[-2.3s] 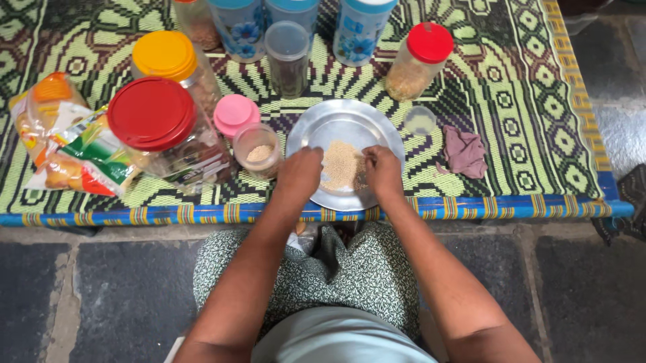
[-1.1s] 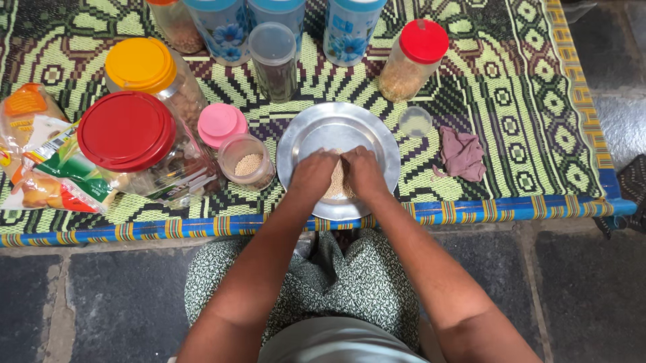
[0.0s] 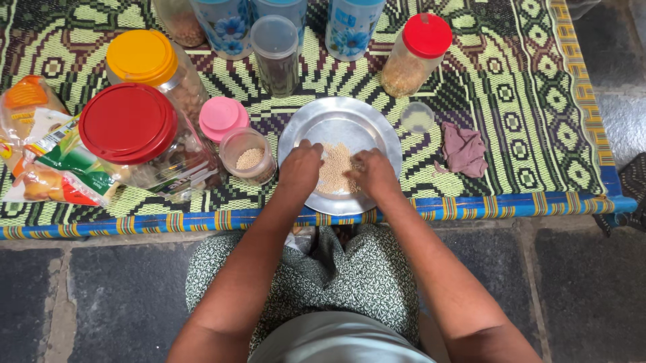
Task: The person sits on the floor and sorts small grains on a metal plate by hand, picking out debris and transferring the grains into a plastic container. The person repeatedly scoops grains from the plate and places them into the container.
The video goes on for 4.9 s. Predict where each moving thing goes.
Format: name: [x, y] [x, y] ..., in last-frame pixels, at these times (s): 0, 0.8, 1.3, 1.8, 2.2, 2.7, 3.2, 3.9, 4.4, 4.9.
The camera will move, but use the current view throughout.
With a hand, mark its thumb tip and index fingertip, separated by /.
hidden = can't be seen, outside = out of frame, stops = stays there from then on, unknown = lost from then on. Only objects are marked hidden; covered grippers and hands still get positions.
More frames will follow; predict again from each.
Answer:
left hand: [321, 163]/[316, 155] [328, 174]/[335, 163] [336, 175]/[329, 171] [319, 149]/[318, 150] [247, 134]/[244, 123] [245, 129]/[243, 123] [253, 131]/[246, 124] [311, 161]/[316, 149] [327, 153]/[334, 151] [318, 161]/[331, 152]
right hand: [345, 175]/[353, 160] [342, 181]/[343, 169] [341, 176]/[344, 174] [327, 151]/[328, 148] [263, 135]/[265, 131] [255, 143]/[251, 137] [269, 126]/[264, 128] [365, 151]/[357, 142] [353, 158]/[340, 149] [363, 166]/[352, 152]

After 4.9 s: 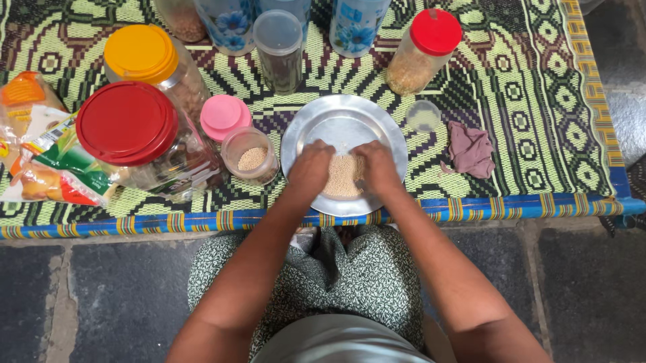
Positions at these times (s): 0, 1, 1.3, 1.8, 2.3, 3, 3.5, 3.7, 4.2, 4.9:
pile of small beige grains: [342, 175] [338, 183] [337, 183] [322, 183] [322, 183] [322, 183] [339, 181] [345, 179] [349, 173] [338, 182]
left hand: [320, 162]/[333, 152] [327, 160]/[331, 160] [329, 165]/[328, 163] [333, 157]/[325, 155] [256, 116]/[254, 106] [260, 136]/[262, 124] [323, 163]/[323, 162] [335, 183]/[336, 181] [336, 164]/[327, 147] [334, 156]/[332, 139]
right hand: [365, 167]/[354, 153] [343, 166]/[340, 162] [344, 169]/[342, 168] [334, 160]/[334, 158] [270, 134]/[273, 124] [266, 119]/[261, 112] [355, 167]/[355, 161] [364, 188]/[365, 176] [370, 182]/[371, 166] [344, 160]/[342, 137]

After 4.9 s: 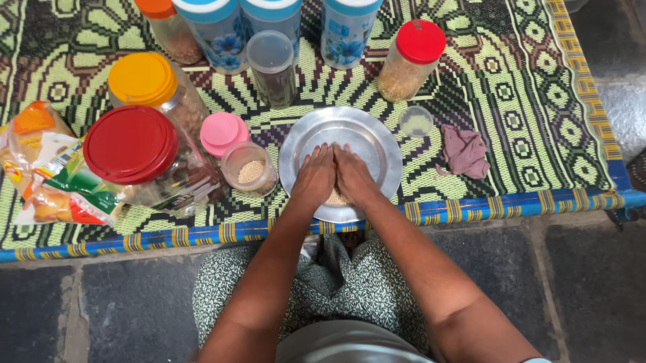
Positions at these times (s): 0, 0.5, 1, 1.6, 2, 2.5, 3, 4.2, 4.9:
pile of small beige grains: [336, 190] [333, 187] [336, 181] [333, 185] [334, 186] [336, 183] [325, 182] [325, 182] [338, 175]
left hand: [331, 164]/[328, 147] [325, 171]/[331, 166] [326, 187]/[321, 168] [328, 167]/[328, 161] [332, 168]/[328, 168] [335, 161]/[338, 167] [314, 143]/[316, 149] [245, 151]/[239, 130] [326, 182]/[321, 164]
right hand: [341, 167]/[338, 145] [344, 176]/[334, 157] [343, 187]/[350, 166] [340, 174]/[340, 167] [341, 173]/[344, 170] [344, 174]/[344, 170] [322, 154]/[322, 150] [254, 141]/[244, 129] [352, 180]/[352, 164]

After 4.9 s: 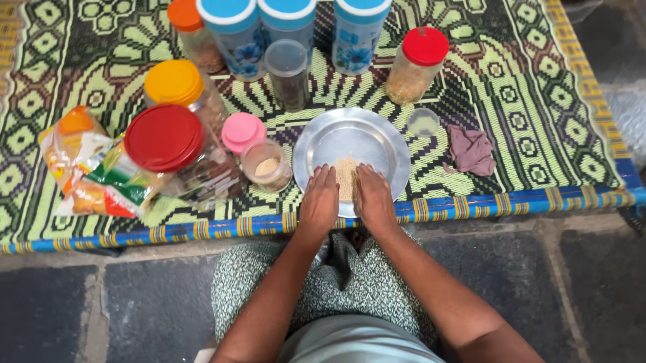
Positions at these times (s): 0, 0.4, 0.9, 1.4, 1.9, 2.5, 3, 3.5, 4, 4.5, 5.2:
left hand: [335, 185]/[330, 169] [339, 166]/[329, 148] [349, 163]/[348, 149] [348, 173]/[353, 160] [336, 171]/[333, 158] [340, 180]/[342, 168] [339, 173]/[339, 167] [344, 167]/[345, 172] [330, 146]/[331, 154] [256, 139]/[250, 127] [257, 149]/[252, 133]
right hand: [360, 182]/[360, 167] [359, 177]/[367, 160] [360, 176]/[366, 159] [359, 177]/[364, 159] [374, 169]/[370, 160] [355, 176]/[349, 167] [349, 177]/[350, 174] [350, 175]/[350, 170] [338, 159]/[335, 154] [267, 144]/[271, 136] [259, 148]/[256, 143]

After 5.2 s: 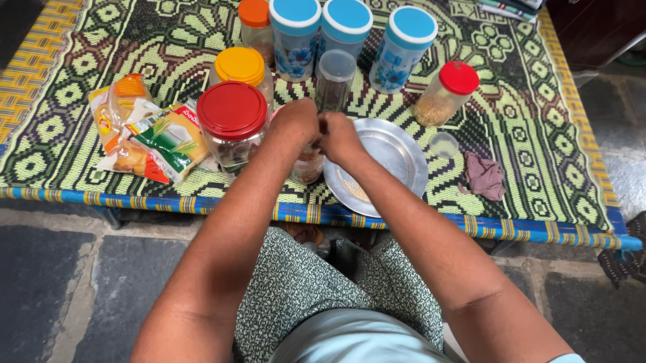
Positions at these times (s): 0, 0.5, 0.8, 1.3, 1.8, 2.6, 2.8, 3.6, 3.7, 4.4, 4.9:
pile of small beige grains: [353, 188] [370, 185] [369, 189] [365, 193] [372, 196] [369, 197] [370, 196] [369, 198] [369, 199] [372, 195] [374, 195]
left hand: [311, 137]/[307, 123] [365, 176]/[364, 167] [368, 198]/[363, 174] [362, 175]/[365, 164] [384, 177]/[387, 167] [378, 178]/[373, 163] [377, 182]/[375, 169] [379, 180]/[382, 170] [377, 180]/[380, 171] [374, 175]/[378, 166] [372, 174]/[375, 162]
right hand: [313, 136]/[311, 131] [391, 186]/[390, 178] [395, 192]/[395, 179] [395, 195]/[394, 178] [394, 193]/[395, 177] [389, 187]/[397, 169] [390, 186]/[395, 167] [388, 185]/[389, 171] [388, 186]/[388, 171] [394, 179]/[389, 158] [405, 180]/[398, 157]

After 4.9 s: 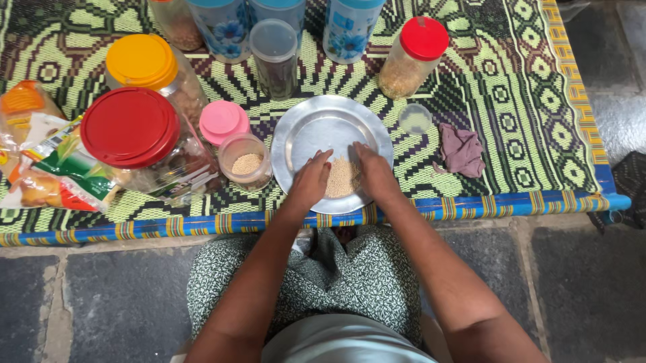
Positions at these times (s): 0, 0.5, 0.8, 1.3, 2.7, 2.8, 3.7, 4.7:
pile of small beige grains: [340, 177] [337, 176] [336, 176] [336, 177] [329, 181] [331, 180] [333, 185] [325, 182]
left hand: [327, 164]/[330, 149] [325, 156]/[330, 150] [324, 156]/[329, 150] [324, 157]/[328, 153] [311, 170]/[317, 165] [310, 164]/[314, 158] [328, 176]/[330, 164] [321, 144]/[316, 147]
right hand: [365, 167]/[354, 142] [364, 170]/[358, 160] [352, 171]/[353, 158] [371, 164]/[364, 149] [352, 187]/[347, 155] [356, 179]/[347, 150] [338, 184]/[340, 172] [322, 152]/[323, 148]

